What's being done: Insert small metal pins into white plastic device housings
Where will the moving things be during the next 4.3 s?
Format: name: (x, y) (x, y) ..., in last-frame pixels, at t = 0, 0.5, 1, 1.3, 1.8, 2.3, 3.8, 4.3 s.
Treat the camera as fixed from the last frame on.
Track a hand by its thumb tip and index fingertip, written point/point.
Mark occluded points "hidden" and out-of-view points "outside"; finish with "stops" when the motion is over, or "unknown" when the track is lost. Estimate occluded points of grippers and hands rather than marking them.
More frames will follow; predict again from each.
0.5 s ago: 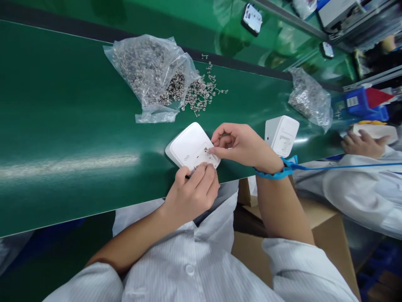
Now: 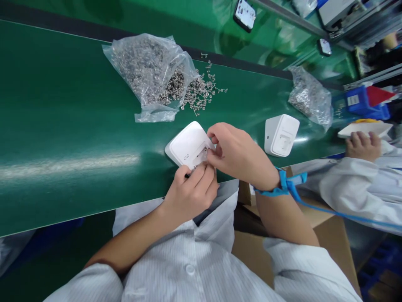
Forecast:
white plastic device housing: (190, 148) (191, 147) (200, 158) (199, 158) (198, 158) (198, 158) (200, 160) (196, 162)
left hand: (215, 181)/(216, 174) (215, 182)/(216, 172) (206, 140)/(206, 136) (202, 144)/(202, 141) (200, 146)/(201, 142) (200, 146)/(200, 142) (203, 153)/(210, 139) (197, 149)/(197, 149)
right hand: (214, 149)/(209, 144) (210, 150)/(207, 139) (214, 156)/(212, 154) (212, 154)/(209, 155) (211, 159)/(205, 156) (209, 159)/(202, 158) (230, 147)/(218, 147) (206, 156)/(204, 160)

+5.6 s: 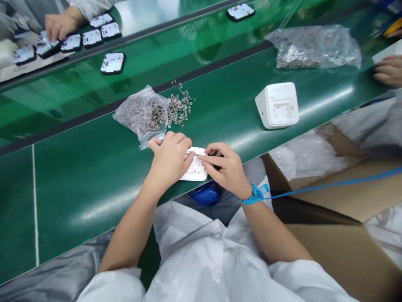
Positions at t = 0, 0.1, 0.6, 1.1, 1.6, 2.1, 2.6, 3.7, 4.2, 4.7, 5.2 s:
white plastic device housing: (190, 164) (190, 164) (192, 164) (135, 180) (58, 188) (58, 188) (58, 188) hidden hidden hidden hidden
white plastic device housing: (278, 106) (278, 106) (278, 106) (282, 105) (197, 156) (152, 188) (177, 178) stops
left hand: (191, 151)/(188, 154) (192, 152)/(188, 153) (192, 153)/(189, 154) (132, 167)/(130, 166) (168, 147)/(166, 142) (157, 177)/(161, 166) (166, 155)/(172, 157) (178, 165)/(177, 165) (176, 166)/(175, 164) (176, 167)/(176, 165) (173, 167)/(172, 164)
right hand: (206, 161)/(197, 161) (206, 161)/(197, 161) (204, 161)/(196, 164) (253, 125)/(264, 111) (219, 134)/(214, 130) (192, 103)/(191, 107) (185, 165)/(183, 167) (186, 171)/(183, 169) (191, 174)/(181, 172) (192, 170)/(185, 169) (181, 129)/(183, 131)

